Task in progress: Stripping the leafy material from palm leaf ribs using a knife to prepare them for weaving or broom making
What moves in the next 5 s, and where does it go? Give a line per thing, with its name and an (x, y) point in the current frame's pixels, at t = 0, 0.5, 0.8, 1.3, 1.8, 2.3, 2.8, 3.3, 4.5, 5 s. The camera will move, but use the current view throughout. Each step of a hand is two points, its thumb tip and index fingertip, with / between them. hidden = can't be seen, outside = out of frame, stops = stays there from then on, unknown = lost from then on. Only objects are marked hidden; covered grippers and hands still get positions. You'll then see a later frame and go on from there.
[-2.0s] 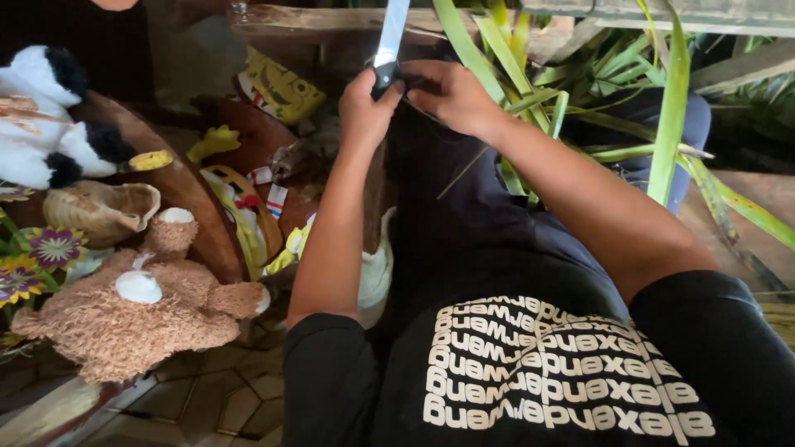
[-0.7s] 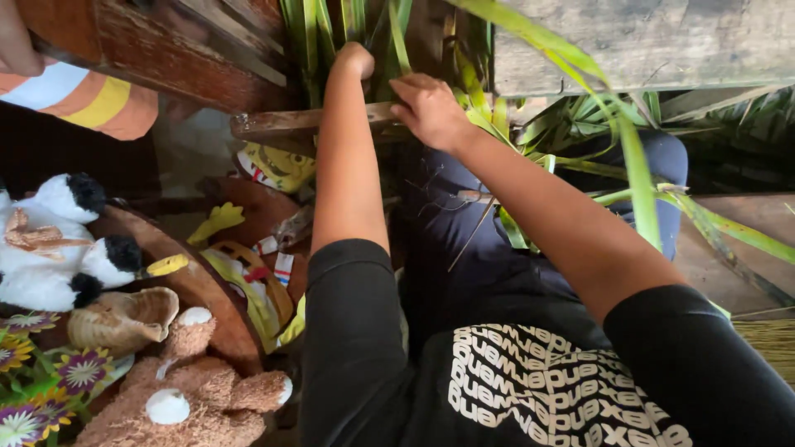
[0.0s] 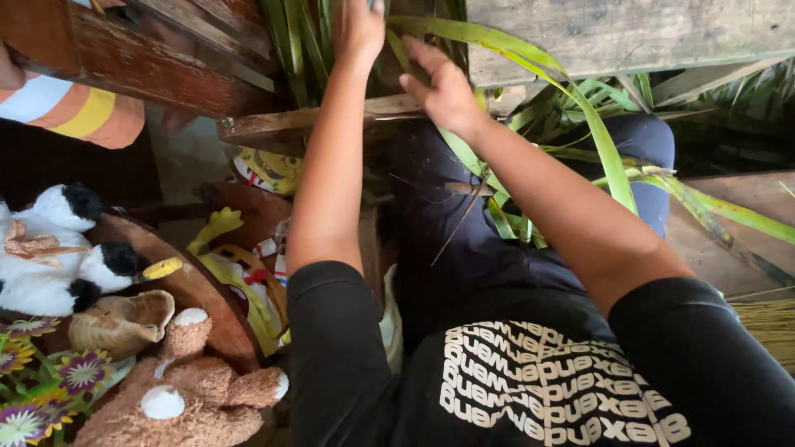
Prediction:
kitchen knife with black handle: (371, 5) (425, 28) (467, 46) (562, 86) (542, 168) (534, 184) (584, 201) (591, 209) (555, 167) (589, 185)
long green palm leaf: (416, 30) (493, 40) (566, 49) (615, 65) (650, 58) (632, 65) (568, 65) (537, 84) (543, 92) (575, 89)
right hand: (405, 83)/(405, 39) (465, 47)/outside (530, 53)/(547, 21) (625, 96)/(622, 100) (683, 101)/(694, 85) (644, 164)/(624, 160) (593, 197)/(594, 192) (600, 200)/(602, 211) (589, 215)/(582, 240) (589, 194)/(579, 190)

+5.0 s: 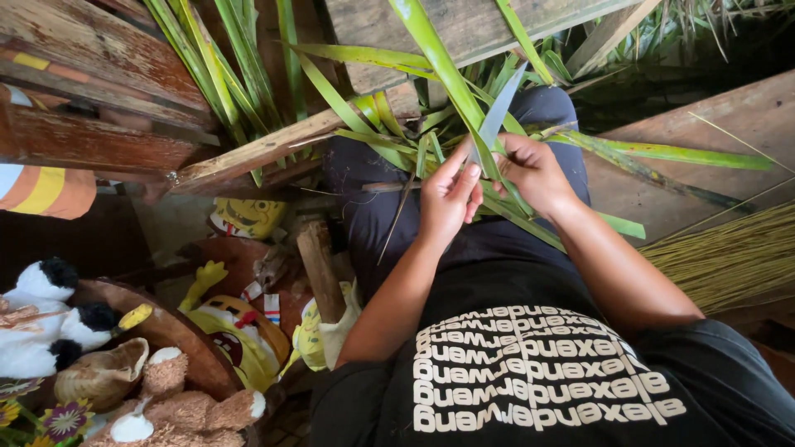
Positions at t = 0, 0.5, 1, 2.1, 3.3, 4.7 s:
kitchen knife with black handle: (483, 147) (459, 133) (465, 134) (475, 140) (481, 135) (434, 135)
long green palm leaf: (445, 68) (423, 77) (434, 85) (442, 96) (461, 95) (447, 124)
left hand: (475, 169)/(471, 137) (458, 155)/(451, 124) (464, 154)/(456, 124) (475, 161)/(463, 129) (484, 156)/(470, 117) (441, 150)/(421, 123)
right hand: (492, 156)/(484, 155) (494, 168)/(486, 166) (493, 160)/(487, 156) (495, 156)/(491, 153) (495, 136)/(493, 133) (464, 138)/(461, 142)

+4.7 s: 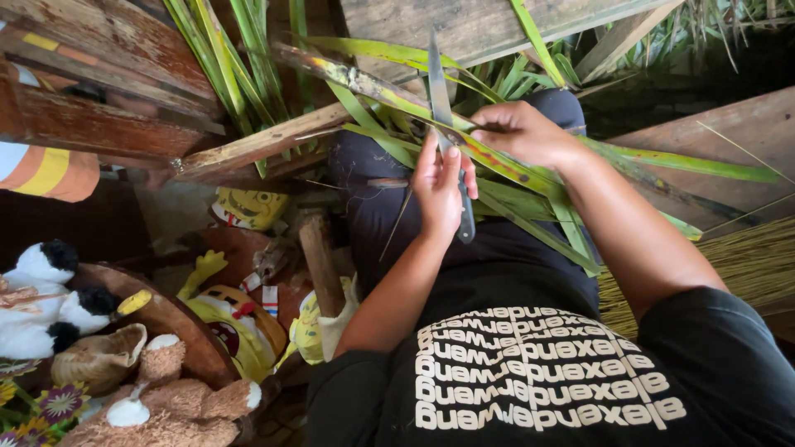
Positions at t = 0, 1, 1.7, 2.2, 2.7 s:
kitchen knife with black handle: (446, 134) (390, 139) (352, 160) (419, 152) (461, 164)
long green palm leaf: (460, 124) (443, 130) (464, 122) (445, 141) (424, 143)
left hand: (453, 150)/(434, 122) (401, 152)/(381, 130) (368, 166)/(318, 156) (422, 160)/(416, 138) (459, 176)/(458, 157)
right hand: (476, 138)/(473, 142) (443, 148)/(444, 148) (459, 133)/(462, 135) (459, 156)/(460, 161) (482, 164)/(482, 169)

